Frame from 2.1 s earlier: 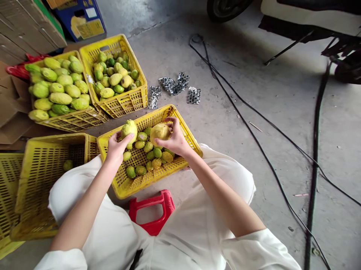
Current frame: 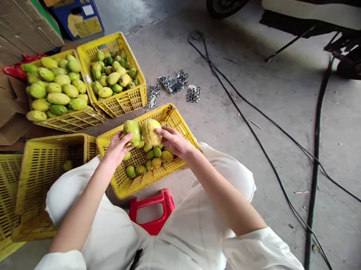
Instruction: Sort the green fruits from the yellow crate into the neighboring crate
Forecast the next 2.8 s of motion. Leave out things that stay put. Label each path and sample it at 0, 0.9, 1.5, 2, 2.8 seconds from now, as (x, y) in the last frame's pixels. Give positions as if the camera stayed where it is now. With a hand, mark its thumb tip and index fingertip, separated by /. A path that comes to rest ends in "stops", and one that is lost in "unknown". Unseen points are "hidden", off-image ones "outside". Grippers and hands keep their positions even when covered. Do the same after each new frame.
green citron fruit: (133, 132) (131, 130) (132, 131) (133, 131) (107, 89)
left hand: (135, 134)/(128, 132) (130, 129)/(128, 129) (131, 129)/(129, 128) (132, 128)/(128, 131) (97, 82)/(103, 88)
right hand: (152, 130)/(153, 129) (152, 133)/(154, 127) (156, 127)/(157, 129) (154, 128)/(154, 125) (161, 122)/(158, 125)

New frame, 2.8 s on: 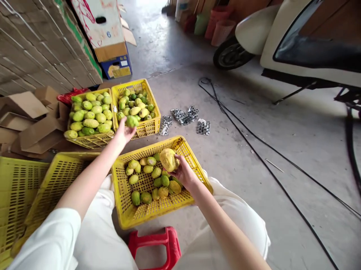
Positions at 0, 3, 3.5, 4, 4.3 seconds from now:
left hand: (126, 117)/(129, 120) (54, 226)/(57, 218) (131, 166)/(131, 164) (137, 165)/(133, 160) (140, 166)/(134, 162)
right hand: (172, 155)/(170, 156) (182, 176)/(185, 175) (183, 183)/(182, 183) stops

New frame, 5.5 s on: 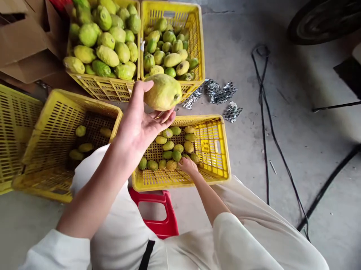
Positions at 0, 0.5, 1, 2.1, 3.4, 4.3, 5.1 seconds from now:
yellow-green citron fruit: (162, 92) (174, 95) (179, 96) (197, 127) (201, 121) (201, 126) (199, 125)
bumpy ridged green citron fruit: (152, 165) (158, 158) (165, 150) (231, 137) (237, 134) (244, 136) (236, 135)
left hand: (151, 76)/(156, 86) (153, 86)/(162, 88) (173, 82)/(173, 92) (219, 132)/(203, 123) (216, 123)/(205, 119) (219, 129)/(206, 123) (214, 128)/(204, 124)

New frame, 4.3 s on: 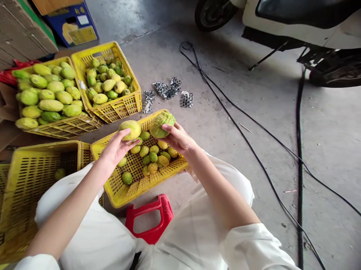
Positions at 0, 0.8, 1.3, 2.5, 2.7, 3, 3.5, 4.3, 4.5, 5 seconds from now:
right hand: (160, 125)/(161, 118) (153, 132)/(164, 120) (156, 131)/(162, 116) (160, 127)/(167, 117) (161, 126)/(164, 117) (159, 127)/(161, 118) (160, 125)/(159, 117) (155, 129)/(159, 120) (154, 131)/(159, 121) (156, 123)/(163, 119)

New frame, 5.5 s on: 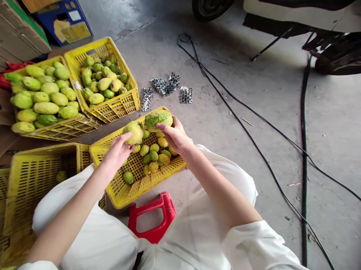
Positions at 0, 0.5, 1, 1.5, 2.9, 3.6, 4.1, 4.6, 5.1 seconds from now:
bumpy ridged green citron fruit: (159, 121) (158, 119) (157, 122) (154, 124) stops
left hand: (133, 132)/(126, 134) (130, 130)/(128, 131) (129, 130)/(127, 131) (130, 132)/(128, 133) (131, 132)/(127, 130) (128, 130)/(129, 128) (131, 133)/(126, 127) stops
right hand: (155, 123)/(162, 113) (156, 122)/(163, 113) (154, 125)/(159, 115) (155, 122)/(157, 121) (155, 130)/(158, 115) (153, 129)/(155, 119) stops

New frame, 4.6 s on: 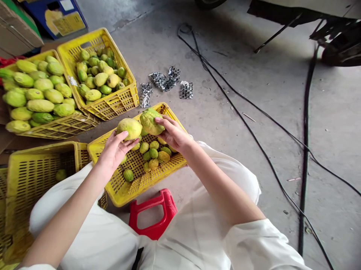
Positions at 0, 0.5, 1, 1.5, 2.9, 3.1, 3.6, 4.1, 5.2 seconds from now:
left hand: (130, 132)/(125, 125) (125, 131)/(122, 126) (124, 128)/(123, 118) (122, 126)/(122, 119) (121, 127)/(121, 119) (123, 126)/(124, 121) (122, 127)/(124, 122) (124, 127)/(124, 123) (127, 130)/(124, 122)
right hand: (151, 119)/(153, 116) (151, 125)/(153, 115) (152, 123)/(156, 114) (151, 124)/(154, 115) (152, 126)/(151, 118) (154, 125)/(151, 115) (155, 122)/(155, 113) (154, 122)/(157, 112) (151, 125)/(150, 114)

